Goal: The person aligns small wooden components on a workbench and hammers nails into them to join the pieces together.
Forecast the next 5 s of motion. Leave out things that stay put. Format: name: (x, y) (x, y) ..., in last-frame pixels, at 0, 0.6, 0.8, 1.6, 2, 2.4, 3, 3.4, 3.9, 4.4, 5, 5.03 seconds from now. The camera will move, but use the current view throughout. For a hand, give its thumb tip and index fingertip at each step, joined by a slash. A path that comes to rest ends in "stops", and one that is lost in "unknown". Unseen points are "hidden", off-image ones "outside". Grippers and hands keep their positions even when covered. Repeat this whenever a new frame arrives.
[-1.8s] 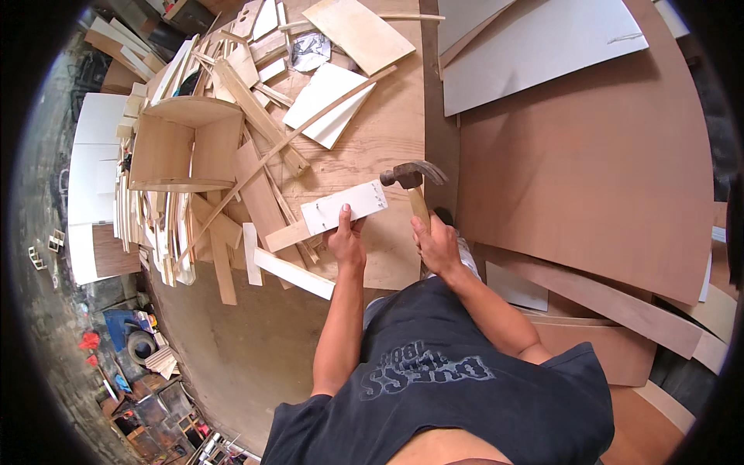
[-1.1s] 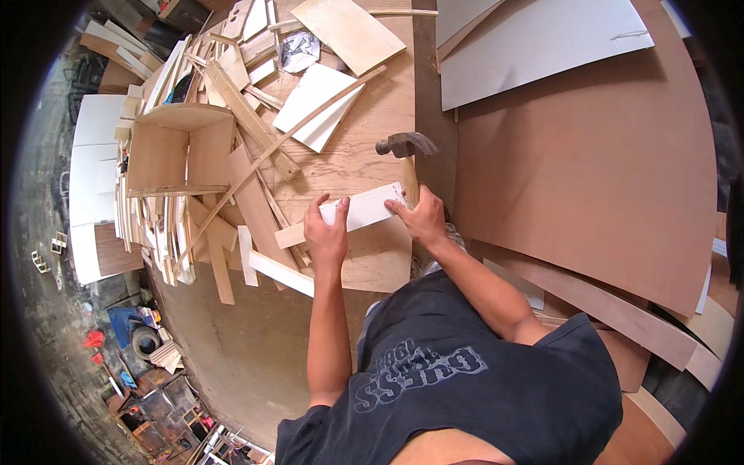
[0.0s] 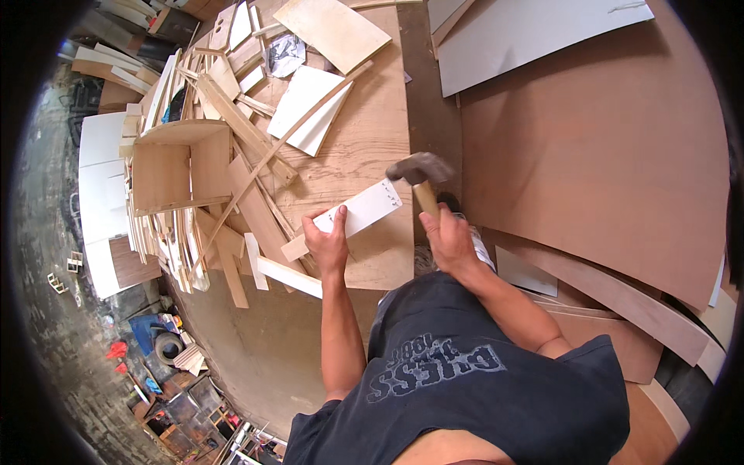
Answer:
claw hammer with wooden handle: (424, 189) (410, 190) (415, 190) (413, 198) (414, 178) (413, 187) (417, 179) (421, 173) (408, 179) (398, 184) (394, 169) (389, 178)
white and plain wood assembly: (356, 210) (350, 211) (351, 207) (346, 207) (344, 211) (344, 223) (355, 208) (353, 209) (344, 208) (341, 212) stops
left hand: (341, 208)/(326, 216) (334, 207)/(321, 215) (335, 206)/(321, 215) (328, 203)/(316, 214) (328, 209)/(314, 219) (332, 215)/(316, 222) (339, 204)/(329, 213) (332, 210)/(322, 219) (326, 207)/(315, 216) (323, 212)/(315, 223) stops
right hand: (425, 212)/(434, 217) (413, 216)/(429, 223) (417, 214)/(432, 221) (416, 220)/(430, 229) (414, 206)/(426, 219) (413, 209)/(423, 223) (421, 202)/(435, 213) (425, 196)/(436, 211) (415, 200)/(431, 208) (407, 197)/(421, 205) (399, 195)/(413, 201) (398, 195)/(413, 201)

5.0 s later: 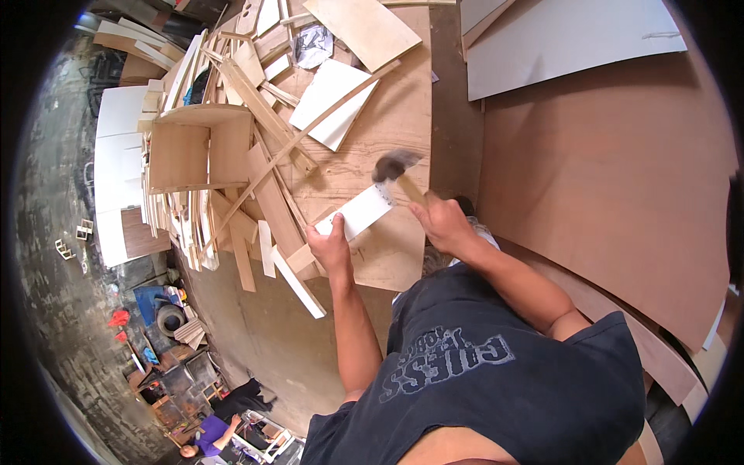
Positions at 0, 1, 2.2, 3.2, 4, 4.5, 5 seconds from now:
claw hammer with wooden handle: (406, 183) (393, 154) (370, 159) (370, 159) (370, 159) (378, 163) (422, 159)
white and plain wood assembly: (352, 215) (291, 236) (268, 245) (282, 195) (335, 191) (331, 193) (337, 188)
left hand: (336, 214)/(327, 222) (248, 257)/(254, 254) (263, 270)/(242, 257) (316, 229)/(306, 221) (349, 215)/(330, 210) (317, 198)/(290, 188) (323, 184)/(307, 178)
right hand: (413, 202)/(427, 208) (399, 175)/(405, 161) (304, 258)/(295, 217) (323, 211)/(325, 179) (373, 189)/(361, 165) (380, 176)/(377, 155) (414, 175)/(423, 169)

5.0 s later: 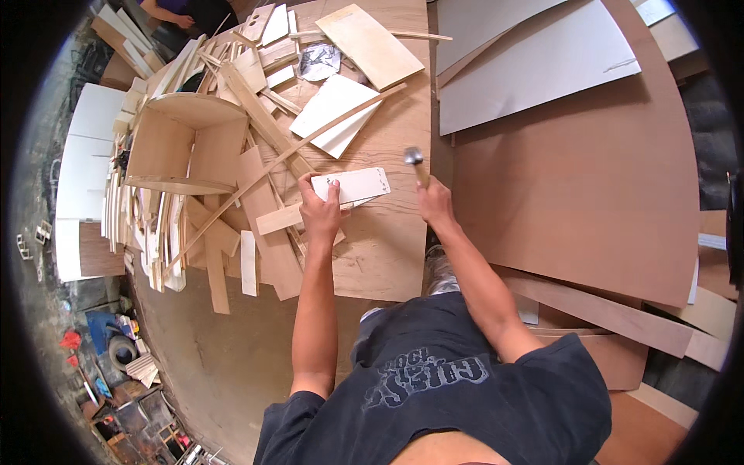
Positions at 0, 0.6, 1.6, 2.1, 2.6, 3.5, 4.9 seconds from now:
claw hammer with wooden handle: (421, 172) (416, 203) (408, 184) (410, 193) (422, 209) (434, 213) (419, 199)
white and plain wood assembly: (349, 187) (349, 187) (351, 196) (358, 205) (354, 208) stops
left hand: (336, 181)/(317, 176) (341, 183)/(319, 177) (369, 233)/(349, 201) (393, 206)/(385, 196) (387, 201)/(384, 197) stops
right hand: (413, 186)/(421, 182) (411, 212)/(406, 228) (377, 204)/(396, 197) (391, 206)/(403, 211) (414, 220)/(414, 241) (423, 223)/(417, 243) (413, 210)/(415, 229)

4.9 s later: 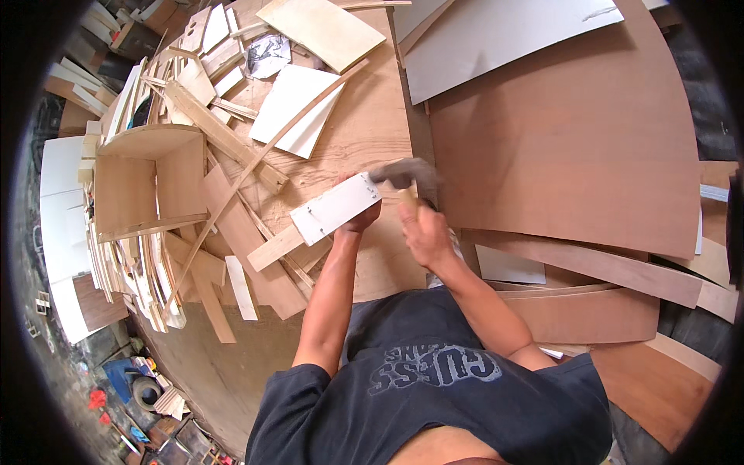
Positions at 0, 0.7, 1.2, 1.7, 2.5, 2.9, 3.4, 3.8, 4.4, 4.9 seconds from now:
claw hammer with wooden handle: (408, 193) (403, 183) (404, 203) (410, 205) (370, 162) (369, 162) (375, 160) stops
white and plain wood assembly: (335, 209) (336, 211) (337, 211) (333, 210) (303, 205) (316, 201) (319, 229) stops
left hand: (371, 191)/(366, 192) (373, 191)/(367, 188) (375, 192)/(368, 195) (375, 192)/(366, 192) (349, 198)/(335, 180) (346, 176)/(336, 186) (325, 165)/(311, 176) (289, 77)/(285, 74) (287, 71)/(270, 68) (285, 71)/(271, 69)
right hand: (402, 205)/(408, 223) (395, 199)/(404, 216) (397, 218)/(408, 224) (406, 218)/(411, 234) (377, 176)/(384, 160) (381, 175)/(381, 154) (371, 138)/(373, 126) (294, 56)/(292, 52) (286, 55)/(284, 55) (281, 55)/(282, 53)

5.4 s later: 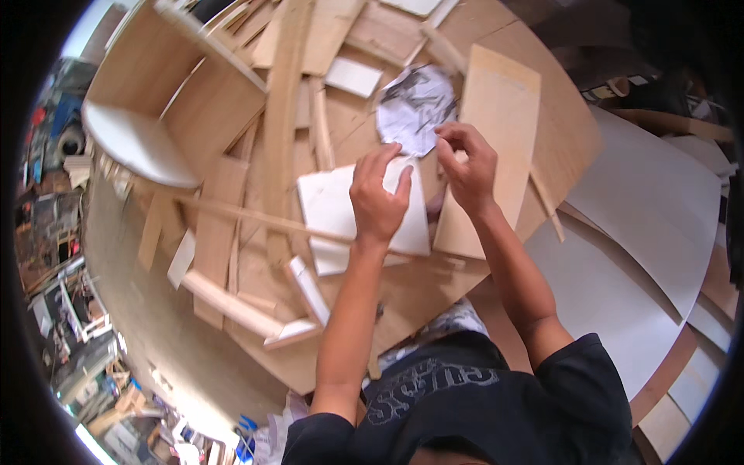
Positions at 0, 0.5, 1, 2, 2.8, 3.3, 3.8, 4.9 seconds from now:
white and plain wood assembly: (285, 320) (285, 320) (286, 312) (290, 340) (253, 369) (279, 346) (297, 341) (283, 349)
small metal nail: (437, 133) (341, 300) (345, 346) (331, 346) (300, 368) (336, 333) (350, 315) (340, 340)
left hand: (406, 173)/(396, 148) (316, 324)/(293, 305) (314, 321)/(313, 313) (322, 369)/(300, 352) (262, 385)/(263, 366) (270, 371)/(280, 352) (338, 386)/(333, 383) (337, 346)/(338, 342)
right hand: (437, 143)/(438, 141) (340, 297)/(345, 294) (346, 347)/(345, 335) (334, 348)/(333, 343) (302, 373)/(300, 362) (335, 338)/(336, 324) (353, 321)/(352, 311) (345, 338)/(343, 334)

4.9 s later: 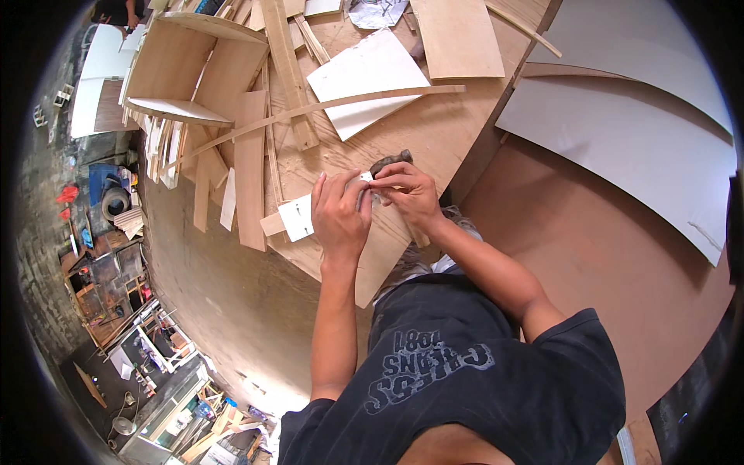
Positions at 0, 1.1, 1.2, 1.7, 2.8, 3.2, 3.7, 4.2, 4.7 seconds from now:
claw hammer with wooden handle: (395, 165) (435, 192) (436, 192) (416, 199) (416, 203) (420, 205) (418, 201) stops
right hand: (377, 189)/(372, 182) (425, 195)/(421, 202) (425, 197)/(420, 208) (406, 198)/(405, 217) (402, 206)/(407, 222) (405, 207)/(410, 223) (402, 205)/(408, 221) (414, 192)/(413, 213) unknown

